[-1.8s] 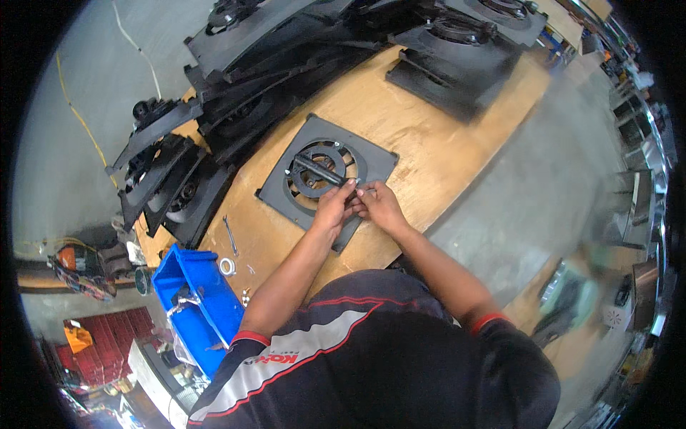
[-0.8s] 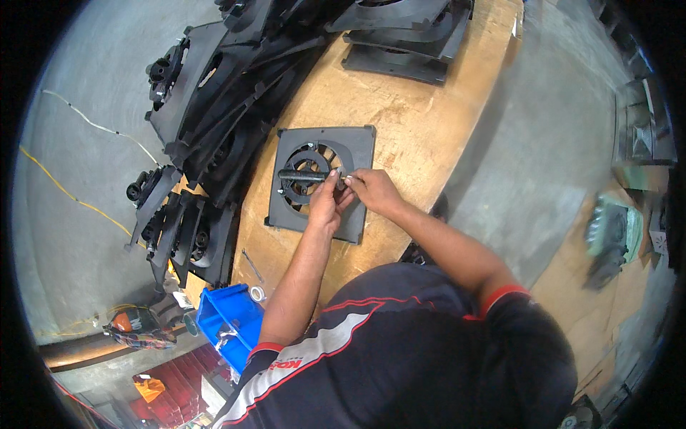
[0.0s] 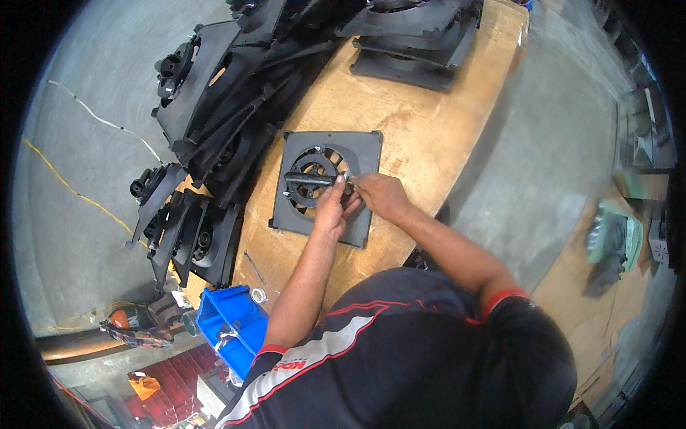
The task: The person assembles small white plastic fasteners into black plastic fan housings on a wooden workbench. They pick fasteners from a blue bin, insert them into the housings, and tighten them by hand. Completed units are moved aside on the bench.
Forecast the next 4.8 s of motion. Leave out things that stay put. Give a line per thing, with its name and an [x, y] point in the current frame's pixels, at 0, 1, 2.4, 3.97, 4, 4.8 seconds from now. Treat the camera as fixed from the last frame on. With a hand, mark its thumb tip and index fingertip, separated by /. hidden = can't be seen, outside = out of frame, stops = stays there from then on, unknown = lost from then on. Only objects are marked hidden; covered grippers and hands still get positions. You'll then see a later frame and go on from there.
right hand: [357, 189]/[355, 181] [355, 185]/[359, 189] [353, 178]/[358, 188] [355, 179]/[362, 192] stops

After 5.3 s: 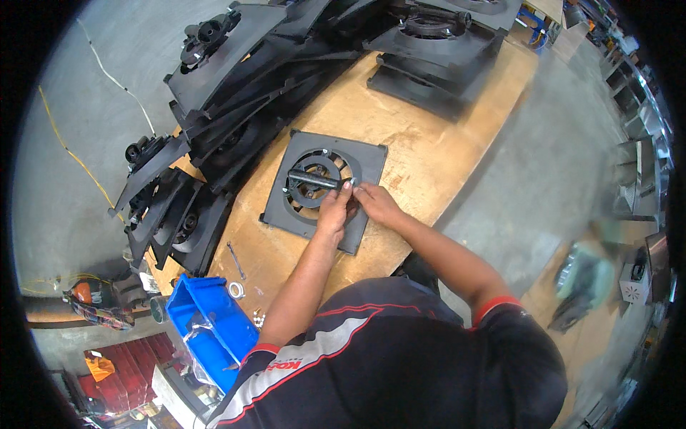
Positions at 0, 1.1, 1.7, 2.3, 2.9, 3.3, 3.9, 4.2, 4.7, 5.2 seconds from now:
right hand: [354, 189]/[357, 198] [358, 186]/[362, 198] [362, 186]/[366, 191] [358, 194]/[367, 193] [358, 189]/[364, 193] [371, 190]/[366, 201] [361, 199]/[361, 185] [359, 205]/[359, 186] [363, 194]/[362, 189] [369, 192]/[368, 188]

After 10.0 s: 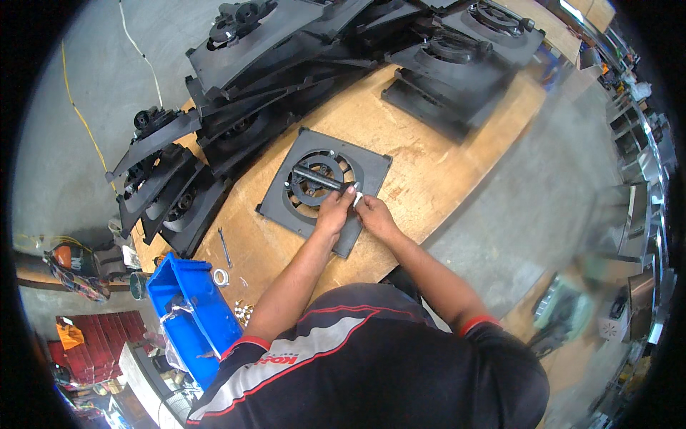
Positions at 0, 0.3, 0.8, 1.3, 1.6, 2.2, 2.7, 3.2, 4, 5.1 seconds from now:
roll of white thread-seal tape: [221, 277] [221, 277] [221, 277] [221, 277] [221, 277] [221, 278] [330, 222] [382, 183] [380, 185] [368, 187]
thin strip of white tape: [357, 201] [367, 186] [355, 241] [317, 260] hidden hidden hidden hidden hidden hidden
left hand: [351, 188]/[354, 197] [350, 187]/[355, 195] [350, 189]/[354, 196] [304, 261]/[319, 257] [278, 307]/[271, 303] [234, 275]/[230, 272] [331, 238]/[321, 217] [375, 201]/[365, 187] [366, 189]/[361, 184] [352, 203]/[351, 195]
right hand: [356, 201]/[354, 211] [374, 180]/[371, 187] [358, 222]/[360, 230] [318, 267]/[307, 259] [298, 287]/[289, 285] [338, 260]/[327, 250] [350, 232]/[345, 216] [385, 206]/[385, 187] [375, 193]/[368, 179] [358, 203]/[358, 195]

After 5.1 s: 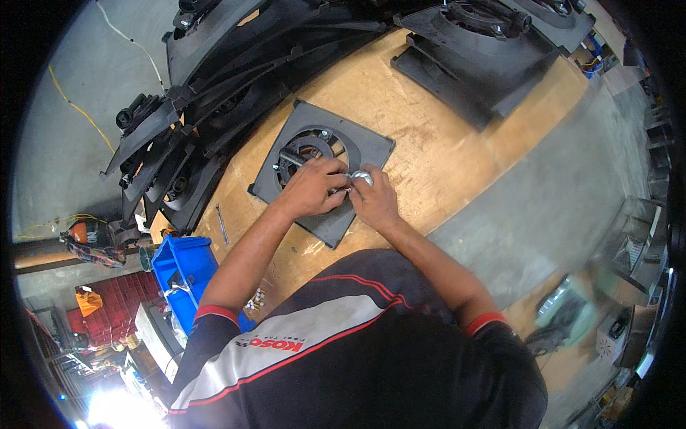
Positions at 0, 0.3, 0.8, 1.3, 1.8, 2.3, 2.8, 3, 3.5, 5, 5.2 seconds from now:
roll of white thread-seal tape: [361, 178] [353, 193] [340, 217] [344, 215] [338, 197] [341, 183] [356, 168] [361, 163] [377, 155] [345, 198] [354, 180]
left hand: [341, 195]/[342, 185] [340, 196]/[342, 186] [344, 196]/[347, 185] [339, 196]/[349, 184] [338, 198]/[352, 179] [357, 191]/[362, 174] [358, 190]/[368, 172] [355, 191]/[365, 162] [356, 189]/[364, 166] [366, 169]/[359, 180] [369, 174]/[361, 180]
right hand: [353, 191]/[354, 181] [349, 194]/[352, 188] [347, 193]/[342, 198] [348, 197]/[348, 207] [349, 201]/[347, 192] [362, 182]/[358, 178] [367, 173]/[371, 153] [372, 166]/[374, 150] [385, 169]/[379, 159] [362, 187]/[359, 183] [366, 187]/[366, 178]

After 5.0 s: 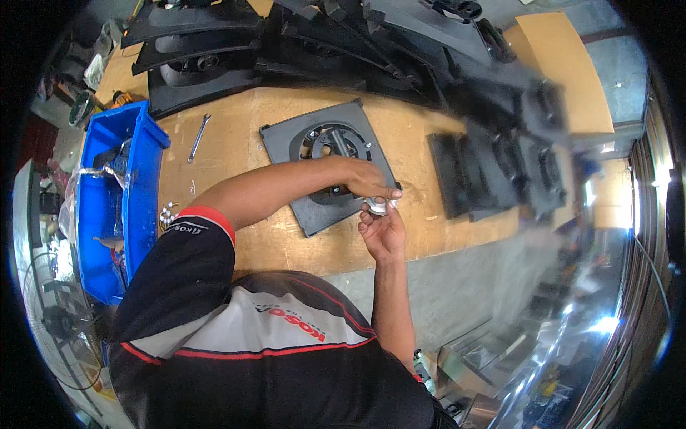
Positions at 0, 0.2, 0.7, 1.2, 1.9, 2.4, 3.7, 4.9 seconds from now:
roll of white thread-seal tape: [377, 205] [394, 198] [401, 187] [405, 174] [364, 207] [336, 212] hidden hidden
left hand: [399, 196]/[367, 194] [397, 200]/[367, 194] [366, 207]/[380, 193] [366, 202]/[384, 185] [360, 204]/[367, 198] [357, 201]/[363, 197] [352, 192]/[363, 192] [346, 193]/[363, 178]
right hand: [384, 204]/[377, 198] [383, 205]/[382, 198] [385, 191]/[390, 177] [390, 182]/[395, 174] [355, 208]/[362, 208] [339, 204]/[336, 219] [358, 202]/[359, 217] [378, 195]/[390, 186]

